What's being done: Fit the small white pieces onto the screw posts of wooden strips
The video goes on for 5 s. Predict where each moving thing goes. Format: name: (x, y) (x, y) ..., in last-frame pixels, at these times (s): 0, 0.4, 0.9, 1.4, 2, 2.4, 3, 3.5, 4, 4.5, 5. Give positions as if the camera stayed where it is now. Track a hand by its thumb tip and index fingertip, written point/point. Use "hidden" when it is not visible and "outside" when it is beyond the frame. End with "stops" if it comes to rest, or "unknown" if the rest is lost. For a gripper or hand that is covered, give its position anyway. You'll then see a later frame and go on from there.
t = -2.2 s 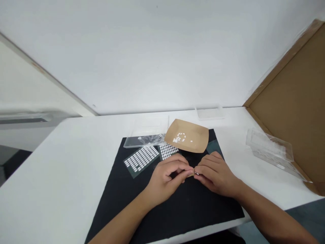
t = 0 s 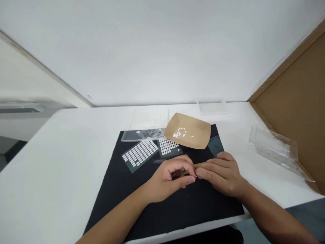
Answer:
small metal screw post: (197, 176) (195, 173) (196, 168) (196, 169) (195, 167) (195, 167) (195, 169) (195, 171) (194, 168) (193, 168) (195, 165)
left hand: (196, 179)/(194, 180) (194, 173)/(194, 176) (189, 174)/(196, 174) (191, 170)/(194, 172) (189, 165)/(191, 169) (191, 164)/(190, 167) (191, 167)/(187, 166) (193, 173)/(195, 172) (187, 167)/(194, 166) (189, 166)/(193, 172) (188, 162)/(191, 167)
right hand: (203, 175)/(195, 174) (202, 173)/(193, 171) (197, 168)/(194, 168) (199, 167)/(196, 169) (199, 166)/(195, 167) (197, 167)/(194, 170) (198, 169)/(195, 172) (198, 170)/(195, 172) (196, 171)/(193, 173) (197, 167)/(193, 169) (200, 163)/(195, 165)

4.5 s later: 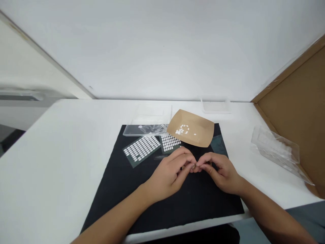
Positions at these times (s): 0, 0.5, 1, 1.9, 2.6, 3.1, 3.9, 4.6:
left hand: (192, 163)/(197, 170) (192, 159)/(194, 165) (180, 147)/(184, 147) (182, 148)/(182, 148) (178, 136)/(178, 134) (179, 133)/(177, 133) (190, 162)/(192, 157) (189, 174)/(187, 166)
right hand: (201, 165)/(196, 167) (203, 161)/(198, 163) (203, 159)/(199, 160) (202, 168)/(198, 167) (203, 163)/(196, 160) (203, 163)/(196, 162) (200, 160)/(197, 161) (193, 169)/(192, 168)

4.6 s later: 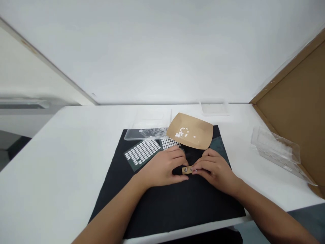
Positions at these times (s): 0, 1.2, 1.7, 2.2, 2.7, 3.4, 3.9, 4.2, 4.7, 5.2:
small metal screw post: (186, 170) (186, 170) (186, 170) (186, 170) (185, 168) (186, 165) (185, 161) (185, 168) (184, 169) (194, 165)
left hand: (189, 176)/(187, 168) (187, 173)/(186, 170) (186, 172)/(186, 170) (187, 173)/(186, 171) (187, 173)/(186, 171) (187, 167)/(189, 166) (185, 163)/(186, 162) (184, 168)/(185, 170) (184, 167)/(185, 168) (192, 168)/(190, 168)
right hand: (193, 171)/(191, 170) (190, 171)/(190, 172) (191, 171)/(191, 170) (192, 169)/(193, 169) (192, 169)/(193, 168) (192, 170)/(192, 165) (195, 168)/(193, 166) (193, 168)/(192, 167) (193, 169)/(192, 167) (194, 171)/(192, 162)

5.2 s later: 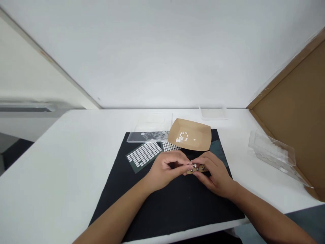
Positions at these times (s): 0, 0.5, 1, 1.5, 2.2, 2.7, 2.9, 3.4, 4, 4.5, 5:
small metal screw post: (194, 166) (197, 171) (196, 171) (197, 175) (197, 173) (197, 174) (196, 173) (196, 172) (197, 176) (197, 172) (199, 170)
left hand: (192, 168)/(191, 169) (194, 170)/(194, 169) (194, 168)/(194, 172) (195, 176)/(192, 179) (194, 171)/(193, 175) (196, 178)/(192, 175) (196, 175)/(191, 174) (196, 173)/(195, 175) (195, 175)/(193, 178) (193, 168)/(190, 173) (191, 162)/(187, 162)
right hand: (195, 172)/(192, 163) (195, 173)/(195, 174) (195, 174)/(196, 174) (200, 177)/(196, 181) (200, 174)/(198, 179) (200, 172)/(196, 175) (199, 170)/(196, 174) (199, 170)/(196, 174) (199, 177)/(196, 176) (200, 172)/(195, 169) (203, 170)/(198, 166)

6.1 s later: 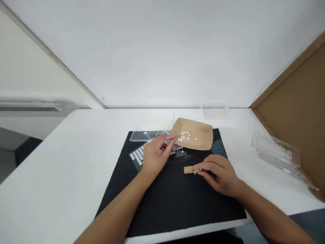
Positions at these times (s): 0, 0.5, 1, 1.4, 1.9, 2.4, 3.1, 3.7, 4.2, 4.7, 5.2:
small metal screw post: (197, 171) (197, 169) (196, 167) (195, 169) (187, 169) (186, 169) (187, 170) (187, 171) (187, 175) stops
left hand: (175, 139)/(176, 139) (174, 138)/(176, 135) (194, 173)/(195, 163) (191, 172)/(195, 171) (184, 170)/(185, 174) (183, 170)/(185, 173) (187, 170)/(189, 170) (182, 165)/(184, 164) (173, 153)/(176, 150) (177, 157)/(178, 149) (175, 150)/(177, 145)
right hand: (200, 171)/(195, 168) (200, 170)/(195, 167) (200, 168)/(194, 164) (196, 171)/(193, 165) (195, 175)/(192, 161) (196, 175)/(192, 160) (197, 173)/(192, 163) (197, 173)/(193, 166) (197, 178)/(193, 170) stops

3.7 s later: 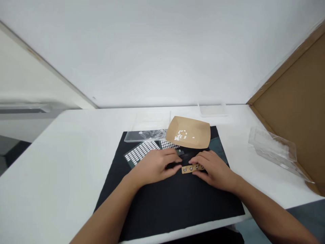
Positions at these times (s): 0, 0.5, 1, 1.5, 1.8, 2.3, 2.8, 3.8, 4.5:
smaller sheet of white dots: (171, 146) (172, 149) (172, 149) (173, 150) (173, 149) (174, 149) (174, 148) (174, 144) (178, 148)
brown paper tray: (188, 132) (188, 132) (190, 132) (190, 132) (190, 132) (190, 132) (190, 132) (192, 126) (192, 128)
small metal screw post: (185, 170) (184, 175) stops
left hand: (179, 164)/(181, 163) (170, 152)/(173, 149) (174, 157)/(175, 149) (171, 150)/(174, 145) (177, 158)/(176, 149) (178, 157)/(176, 154) (178, 156)/(177, 151) (178, 158)/(178, 149) (172, 151)/(179, 149)
right hand: (195, 172)/(191, 165) (195, 177)/(191, 170) (195, 178)/(191, 171) (195, 178)/(191, 171) (195, 178)/(191, 171) (195, 178)/(192, 171) (195, 179)/(192, 171) (198, 164)/(196, 147) (202, 158)/(198, 149)

